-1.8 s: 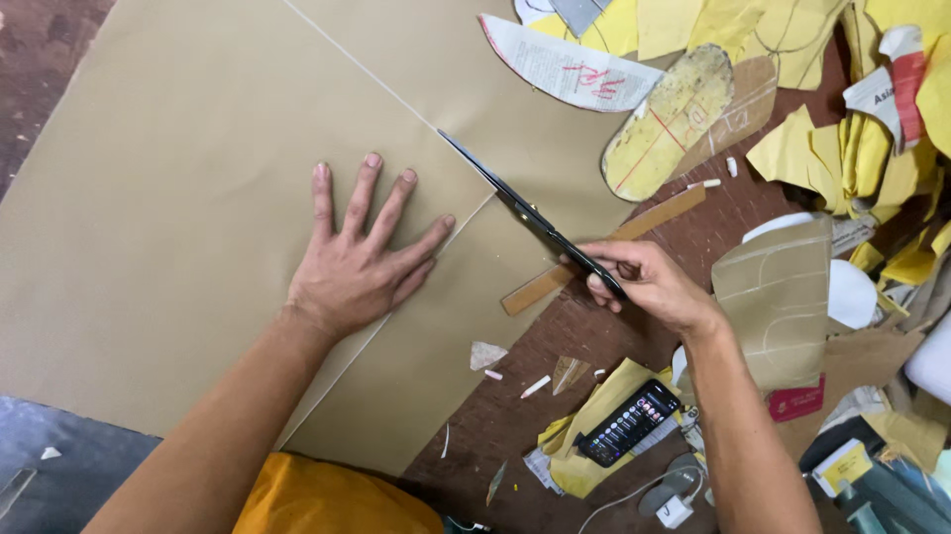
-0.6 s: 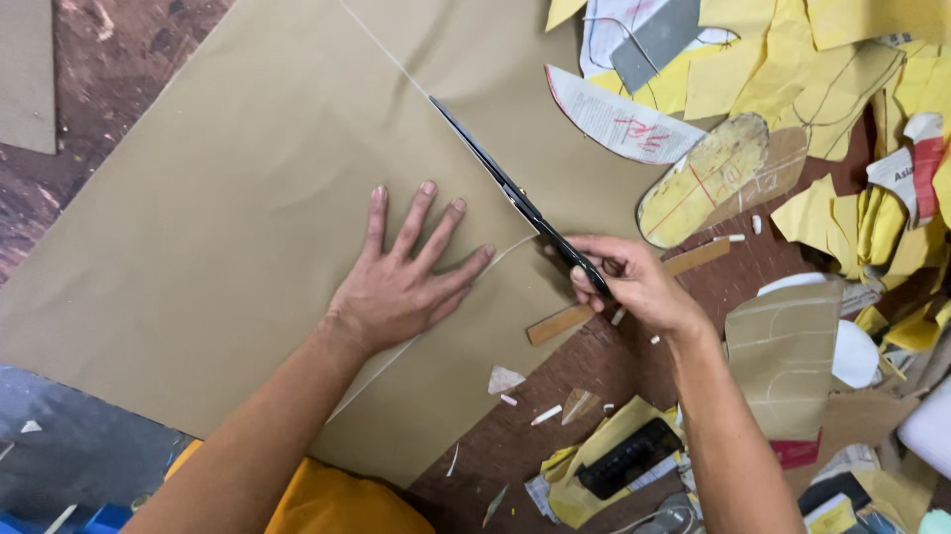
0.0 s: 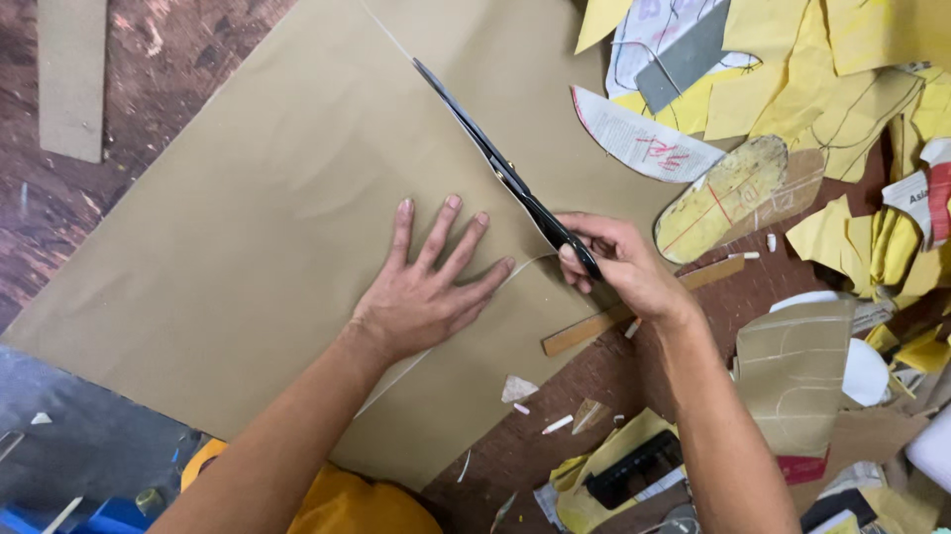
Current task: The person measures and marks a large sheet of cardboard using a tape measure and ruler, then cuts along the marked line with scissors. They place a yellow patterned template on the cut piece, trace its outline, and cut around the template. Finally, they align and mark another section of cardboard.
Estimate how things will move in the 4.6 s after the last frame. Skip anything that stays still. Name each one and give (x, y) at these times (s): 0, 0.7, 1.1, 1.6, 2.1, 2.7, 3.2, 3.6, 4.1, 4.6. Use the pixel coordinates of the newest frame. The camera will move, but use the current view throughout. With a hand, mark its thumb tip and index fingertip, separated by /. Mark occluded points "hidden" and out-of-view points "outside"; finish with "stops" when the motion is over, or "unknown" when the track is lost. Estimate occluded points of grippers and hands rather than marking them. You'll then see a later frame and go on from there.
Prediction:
black tailor's scissors: (507, 174) (482, 143) (464, 115) (463, 95) (583, 320) (538, 309) (579, 321) stops
long gray-beige strip: (71, 74) (71, 74) (71, 74) (71, 74) (71, 74) (71, 74) (71, 74) outside outside outside
left hand: (483, 309)/(509, 266) (489, 307)/(513, 262) (490, 306)/(514, 260) (492, 304)/(517, 258) (417, 291)/(434, 246) (129, 302)/(74, 252) outside outside outside unknown
right hand: (566, 259)/(542, 230) (540, 227)/(523, 196) (525, 200)/(509, 175) (528, 193)/(511, 169) (564, 390)/(567, 363) (508, 365)/(537, 350) (175, 173)/(235, 107) (165, 43)/(269, 20) (394, 85)/(411, 71) (243, 26)/outside

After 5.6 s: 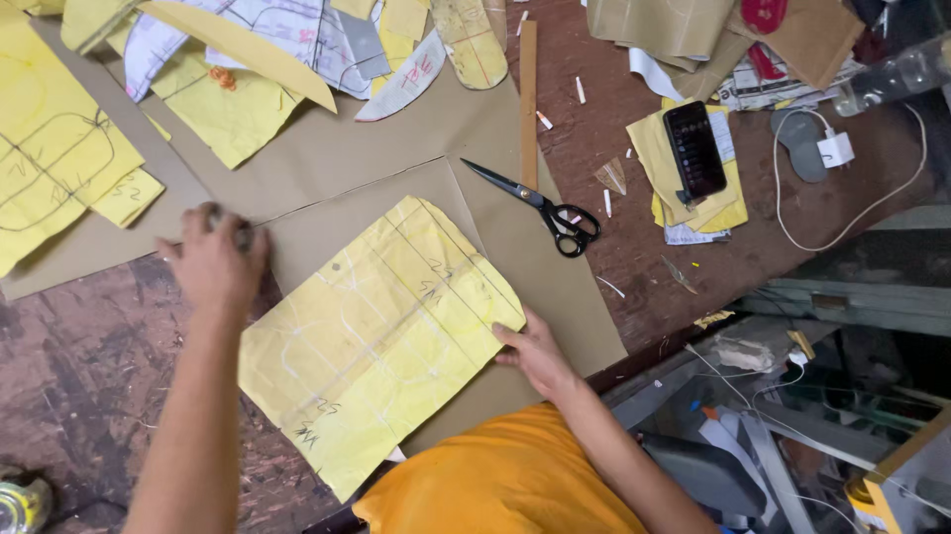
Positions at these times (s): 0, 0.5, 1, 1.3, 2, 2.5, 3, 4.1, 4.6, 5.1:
large yellow paper template: (379, 341) (398, 295) (397, 333) (397, 342) (408, 319) (388, 334) (375, 318) (377, 310) (381, 317) (383, 322)
left hand: (263, 234)/(241, 223) (320, 358)/(313, 336) (407, 383)/(370, 356) (413, 374)/(374, 345) (440, 349)/(398, 316) (368, 329)/(330, 300) (355, 308)/(309, 275) (319, 334)/(275, 263) unknown
right hand: (500, 322)/(495, 303) (490, 205)/(474, 193) (461, 230)/(464, 183) (442, 305)/(442, 256) (513, 288)/(508, 261) (439, 284)/(444, 239) (432, 251)/(443, 204) (426, 279)/(424, 208) (455, 323)/(444, 265) (476, 366)/(463, 309)

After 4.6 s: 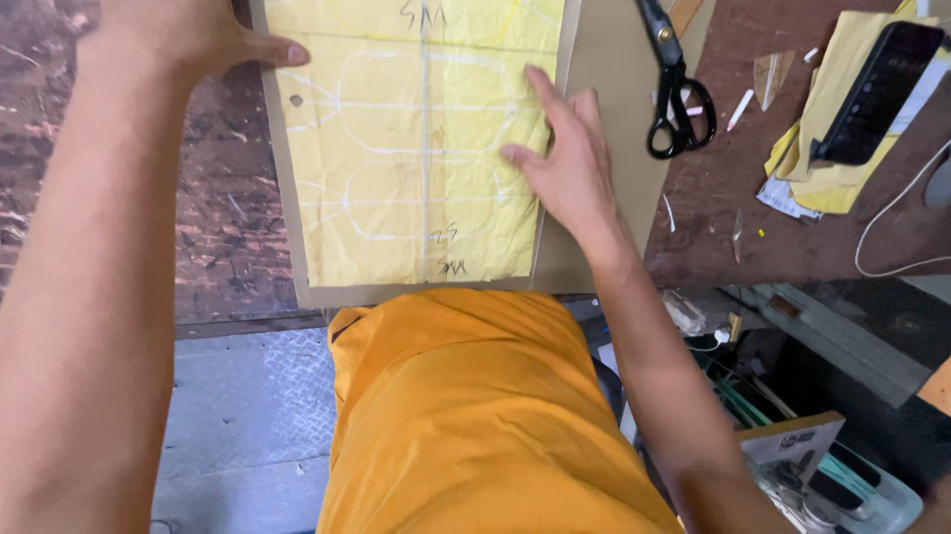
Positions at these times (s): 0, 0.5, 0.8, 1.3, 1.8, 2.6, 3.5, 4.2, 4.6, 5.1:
large yellow paper template: (421, 104) (418, 103) (422, 112) (418, 116) (419, 117) (427, 139) stops
right hand: (504, 157)/(532, 65) (504, 222)/(528, 144) (505, 230)/(531, 157) (461, 131)/(485, 24) (439, 140)/(466, 22) (446, 148)/(482, 28) outside outside outside outside

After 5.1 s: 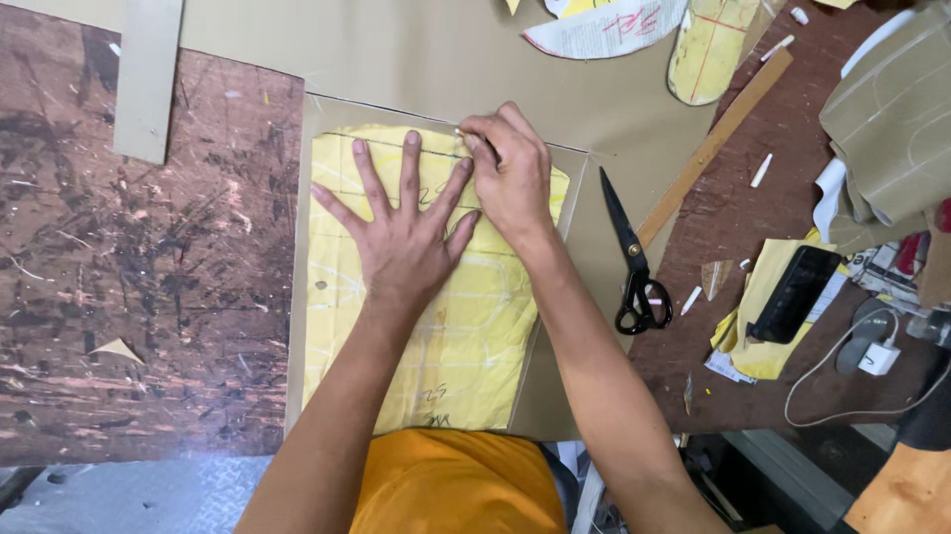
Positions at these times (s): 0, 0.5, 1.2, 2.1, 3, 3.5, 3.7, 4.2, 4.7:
white chalk stick with orange tip: (465, 133) (471, 115) (480, 330) outside outside (458, 528) (535, 533) (727, 385) (724, 371)
left hand: (474, 211)/(465, 157) (472, 210)/(463, 156) (456, 189)/(451, 148) (396, 415)/(424, 375) (393, 417)/(428, 378) (392, 417)/(427, 373) (402, 415)/(438, 374) (422, 412)/(432, 381) (264, 414)/(238, 414)
right hand: (473, 137)/(466, 123) (476, 124)/(473, 114) (441, 327)/(456, 288) (414, 451)/(413, 442) (410, 456)/(408, 453) (475, 453)/(472, 444) (542, 461)/(544, 451) (713, 337)/(708, 330) (648, 306)/(663, 290)

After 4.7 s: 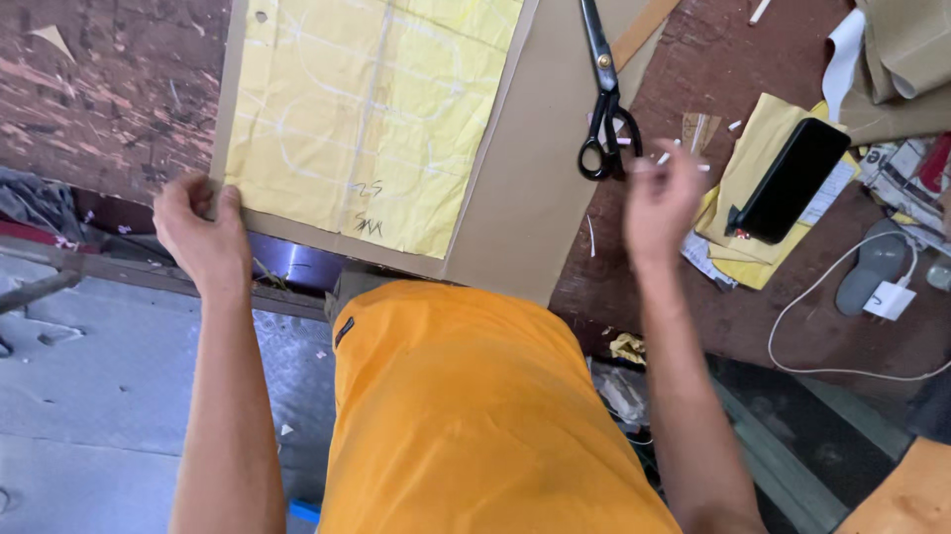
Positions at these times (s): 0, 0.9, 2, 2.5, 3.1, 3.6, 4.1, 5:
white chalk stick with orange tip: (692, 166) (709, 189) stops
left hand: (230, 198)/(206, 184) (242, 207)/(217, 193) (253, 204)/(241, 206) (254, 213)/(239, 215) (425, 246)/(428, 180) (417, 249)/(424, 183) (475, 52)/(467, 3) outside
right hand: (633, 168)/(649, 148) (481, 233)/(469, 191) (467, 232)/(473, 178) (471, 235)/(476, 182) (465, 221)/(474, 164) (468, 160)/(498, 82) (473, 165)/(507, 87) (486, 177)/(519, 101)

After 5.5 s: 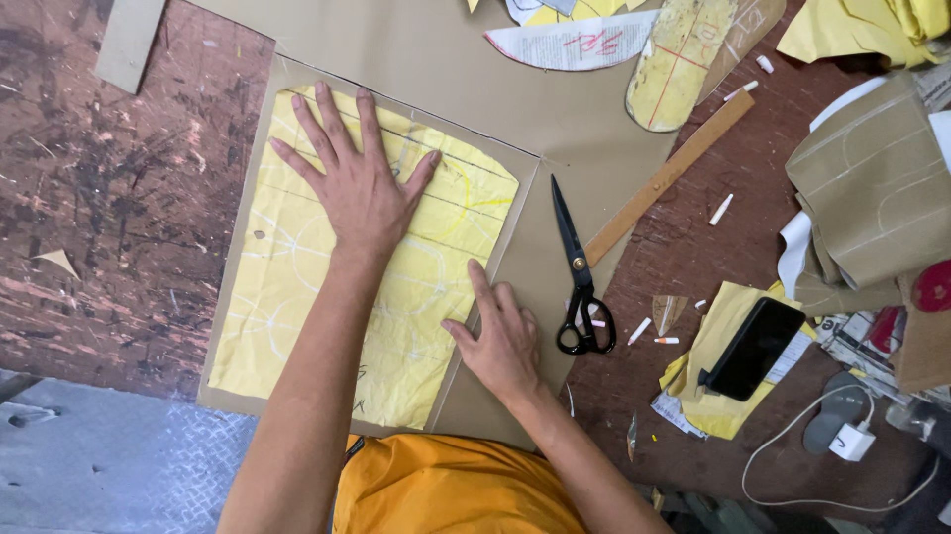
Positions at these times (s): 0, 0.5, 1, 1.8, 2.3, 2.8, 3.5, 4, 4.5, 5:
white chalk stick with orange tip: (666, 341) (666, 341) (666, 341) (666, 341) (684, 268) hidden hidden hidden hidden hidden
left hand: (436, 154)/(358, 92) (439, 150)/(340, 95) (430, 140)/(339, 91) (442, 134)/(335, 87) (419, 127)/(347, 87) (412, 130)/(324, 101) (428, 131)/(349, 87) (449, 112)/(388, 81) (469, 112)/(420, 94) (443, 129)/(404, 85)
right hand: (444, 329)/(475, 262) (447, 326)/(477, 259) (449, 326)/(480, 259) (489, 305)/(516, 258) (669, 262)/(676, 253) (696, 311)/(704, 296) (431, 141)/(423, 113) outside outside outside

